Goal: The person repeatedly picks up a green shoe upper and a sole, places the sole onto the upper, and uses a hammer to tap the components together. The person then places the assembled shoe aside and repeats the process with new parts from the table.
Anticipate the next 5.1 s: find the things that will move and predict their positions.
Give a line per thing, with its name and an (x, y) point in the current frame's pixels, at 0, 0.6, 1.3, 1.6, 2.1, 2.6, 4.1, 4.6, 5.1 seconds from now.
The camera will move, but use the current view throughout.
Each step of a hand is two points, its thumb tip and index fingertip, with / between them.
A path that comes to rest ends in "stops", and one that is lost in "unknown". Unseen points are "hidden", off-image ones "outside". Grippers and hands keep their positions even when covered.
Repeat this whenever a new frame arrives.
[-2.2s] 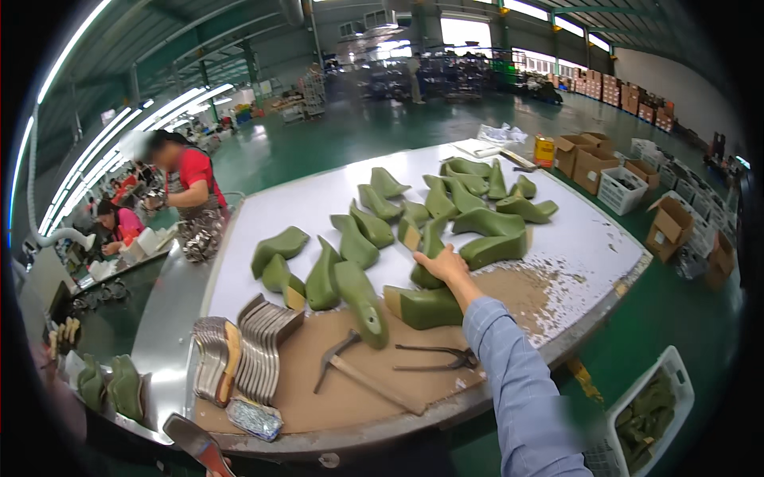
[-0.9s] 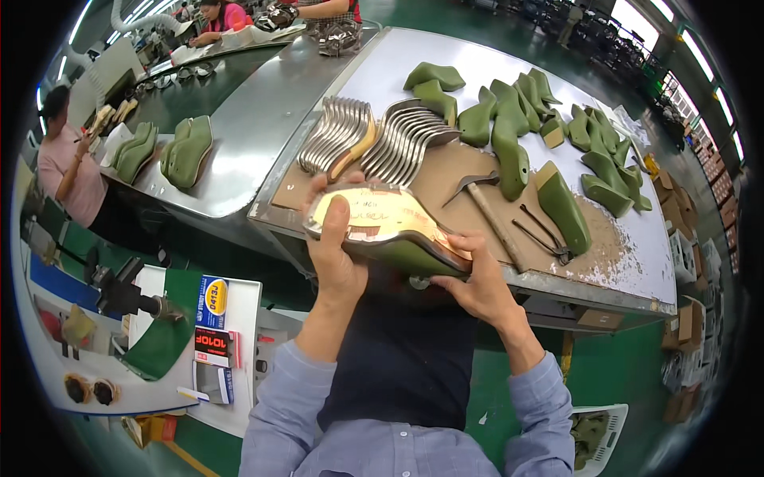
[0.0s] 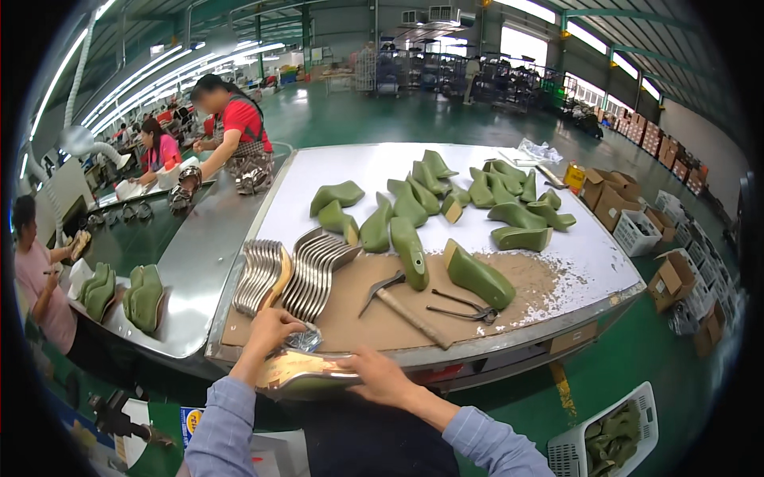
wooden-handled hammer: (403, 311) (393, 305) (420, 322) (387, 345) (423, 342) (421, 334) (400, 315) stops
green shoe last: (308, 388) (339, 382) (284, 385) (279, 388) (346, 379) (350, 380) (170, 289) (194, 303) (194, 303)
yellow and red insole: (304, 367) (294, 368) (293, 367) (287, 367) (327, 367) (326, 368) hidden hidden hidden
left hand: (296, 327)/(292, 324) (346, 356)/(344, 352) (350, 363)/(348, 361) (353, 366)/(348, 357) (342, 382)/(330, 355) (344, 381)/(331, 353) (172, 305)/(155, 297) (276, 304)/(266, 289) (321, 292)/(316, 277)
right hand: (346, 388)/(337, 362) (395, 331)/(395, 311) (438, 363)/(433, 334) (426, 384)/(414, 355) (440, 386)/(439, 354) (440, 383)/(442, 349) (420, 335)/(414, 321) (417, 339)/(412, 322) (419, 267)/(436, 253)

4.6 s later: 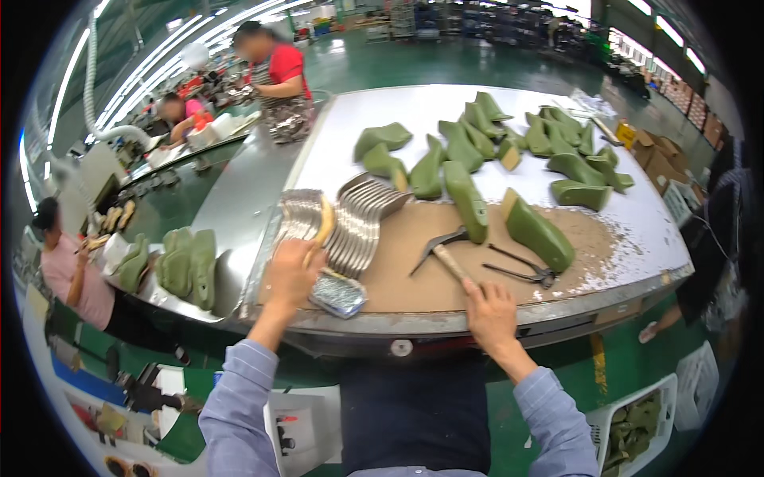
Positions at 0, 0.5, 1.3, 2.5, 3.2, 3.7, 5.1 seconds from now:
wooden-handled hammer: (452, 266) (452, 266) (452, 266) (452, 266) (452, 266) (452, 266) (448, 318)
green shoe last: (466, 200) (471, 196) (375, 292) (344, 355) (334, 354) (328, 352) (372, 360)
yellow and red insole: hidden (385, 217) (393, 229) (343, 329) (327, 315) (326, 329) (326, 332)
left hand: (319, 259)/(307, 243) (369, 245)/(363, 228) (364, 267)/(402, 258) (333, 292)/(324, 279) (318, 271)/(314, 271) (326, 277)/(320, 275) (402, 342)/(381, 328)
right hand: (471, 300)/(468, 281) (478, 220)/(496, 205) (422, 319)/(427, 288) (394, 352)/(379, 328) (380, 347)/(372, 319) (388, 350)/(374, 326) (483, 372)/(478, 340)

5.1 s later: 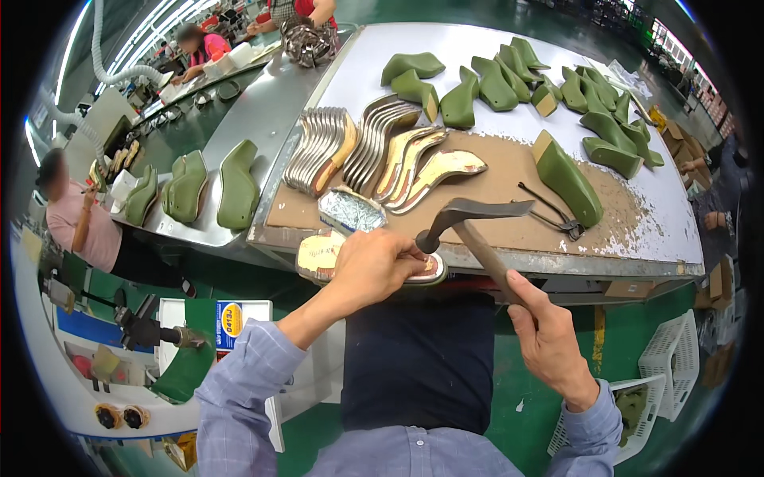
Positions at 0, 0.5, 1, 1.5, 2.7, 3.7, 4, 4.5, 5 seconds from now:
wooden-handled hammer: (481, 248) (532, 261) (597, 240) (592, 230) (464, 201) (464, 201) (480, 209) (518, 249) (550, 254)
black metal pincers: (554, 215) (554, 215) (554, 215) (554, 215) (486, 229) (545, 194) stops
green shoe last: (388, 290) (401, 288) (406, 286) (408, 285) (374, 290) (405, 291) stops
yellow and red insole: (340, 256) (384, 267) (390, 267) (391, 266) (371, 265) (340, 268) (338, 265) (340, 265) (379, 268)
left hand: (424, 272)/(402, 255) (395, 290)/(396, 252) (398, 288)/(398, 253) (399, 288)/(397, 255) (351, 193)/(345, 190) (415, 260)/(410, 252) (416, 262)/(412, 260) (423, 266)/(418, 260) (399, 292)/(402, 248)
right hand: (509, 316)/(510, 278) (528, 323)/(546, 286) (543, 324)/(564, 281) (571, 299)/(595, 264) (497, 201)/(503, 188) (503, 214)/(521, 178) (503, 252)/(492, 226) (524, 318)/(536, 281) (537, 326)/(554, 289)

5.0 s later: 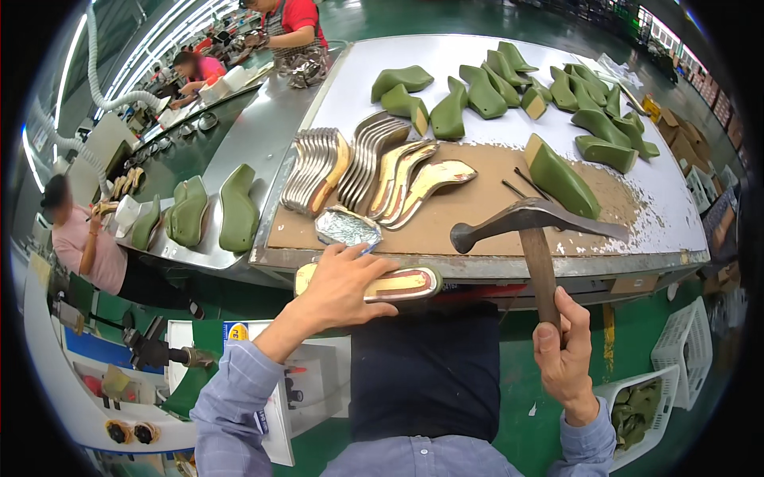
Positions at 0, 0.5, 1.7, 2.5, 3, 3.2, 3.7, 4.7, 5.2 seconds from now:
wooden-handled hammer: (538, 259) (507, 268) (489, 219) stops
green shoe last: (238, 207) (238, 207) (238, 207) (209, 207) stops
green shoe last: (403, 301) (406, 301) (390, 303) (382, 264) (256, 242) (229, 210) stops
yellow and red insole: (376, 284) (385, 285) (382, 285) (358, 283) (272, 225) (250, 214) stops
yellow and red insole: hidden hidden hidden hidden hidden hidden (297, 178) (266, 212) (284, 237)
left hand: (396, 306)/(396, 263) (395, 306)/(399, 268) (369, 263)/(363, 227) (212, 223)/(196, 220) (249, 239)/(266, 227) (235, 220)/(216, 204) (299, 180)/(297, 191) (249, 193)/(273, 205) (273, 239)/(284, 241)
right hand: (534, 331)/(547, 294) (528, 333)/(537, 297) (485, 278)/(485, 238) (413, 302)/(411, 262) (399, 273)/(412, 229) (441, 259)/(444, 236) (438, 262)/(440, 242) (436, 261)/(440, 246) (556, 133)/(564, 127)

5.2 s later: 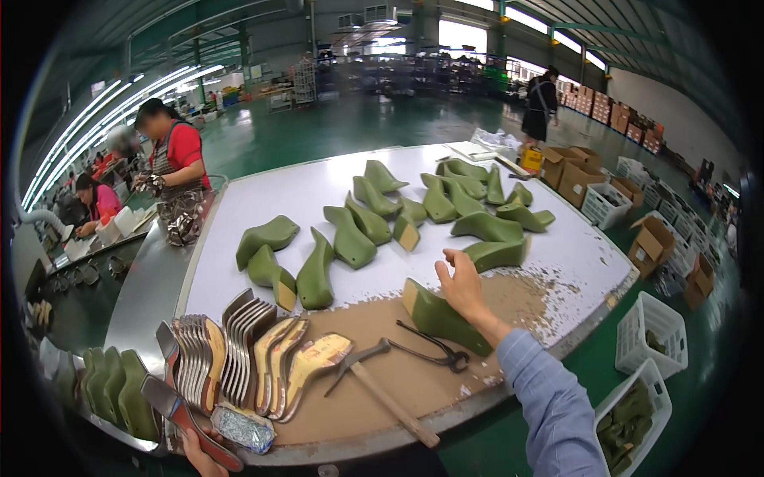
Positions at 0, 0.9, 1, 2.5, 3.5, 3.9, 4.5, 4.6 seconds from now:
wooden-handled hammer: (384, 396) (384, 396) (384, 396) (384, 396) (384, 396) (384, 396) (383, 382) (386, 379)
green shoe last: (408, 224) (415, 443) (410, 468) outside outside outside outside outside
yellow and red insole: (191, 423) (288, 460) (312, 475) (259, 475) (263, 469) (263, 470) (250, 475) (251, 476)
left hand: (181, 426)/(193, 426) outside/(252, 462) outside/(284, 472) outside/(215, 469) (255, 422)/(247, 415) (238, 409)/(237, 401) (314, 461)/(311, 457) (313, 460)/(310, 457)
right hand: (436, 265)/(444, 252) (458, 432)/(429, 417) (439, 452)/(412, 436) outside/(304, 460) outside/(308, 460) outside/(308, 461) (408, 410)/(399, 387) (415, 407)/(403, 385)

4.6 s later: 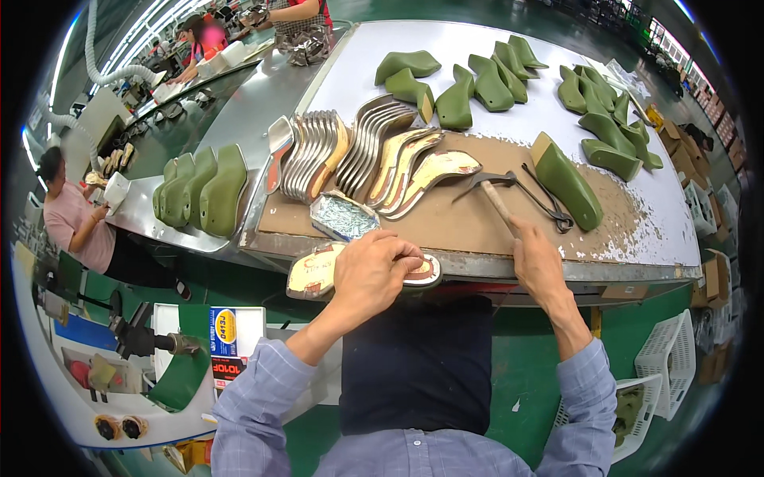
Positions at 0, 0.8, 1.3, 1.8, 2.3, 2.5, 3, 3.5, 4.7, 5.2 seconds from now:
wooden-handled hammer: (501, 209) (523, 258) (634, 239) (628, 229) (497, 217) (497, 217) (497, 217) (497, 217) (506, 208) (489, 236)
green shoe last: (334, 295) (410, 286) (407, 288) (406, 290) (381, 291) (364, 293) (380, 299) (382, 300) (408, 289) (399, 286)
yellow and red insole: (338, 268) (386, 265) (383, 268) (388, 269) (385, 270) (344, 273) (360, 280) (363, 280) (393, 269) (394, 267)
green shoe last: (179, 190) (179, 190) (179, 190) (179, 190) (179, 190) (179, 190) (187, 187) (161, 174) (159, 182) (159, 182)
left hand: (414, 261)/(411, 259) (394, 291)/(387, 247) (396, 292)/(383, 255) (398, 291)/(384, 253) (384, 261)/(375, 221) (262, 198)/(248, 184) (188, 195)/(165, 199) (182, 168)/(167, 171) (403, 302)/(387, 262) (402, 301)/(396, 255)
right hand: (516, 247)/(515, 220) (528, 326)/(539, 288) (582, 332)/(608, 294) (562, 317)/(616, 272) (478, 278)/(487, 235) (413, 304)/(405, 250) (419, 302)/(419, 249) (420, 303)/(425, 255) (519, 236)/(520, 208) (504, 263)/(494, 233)

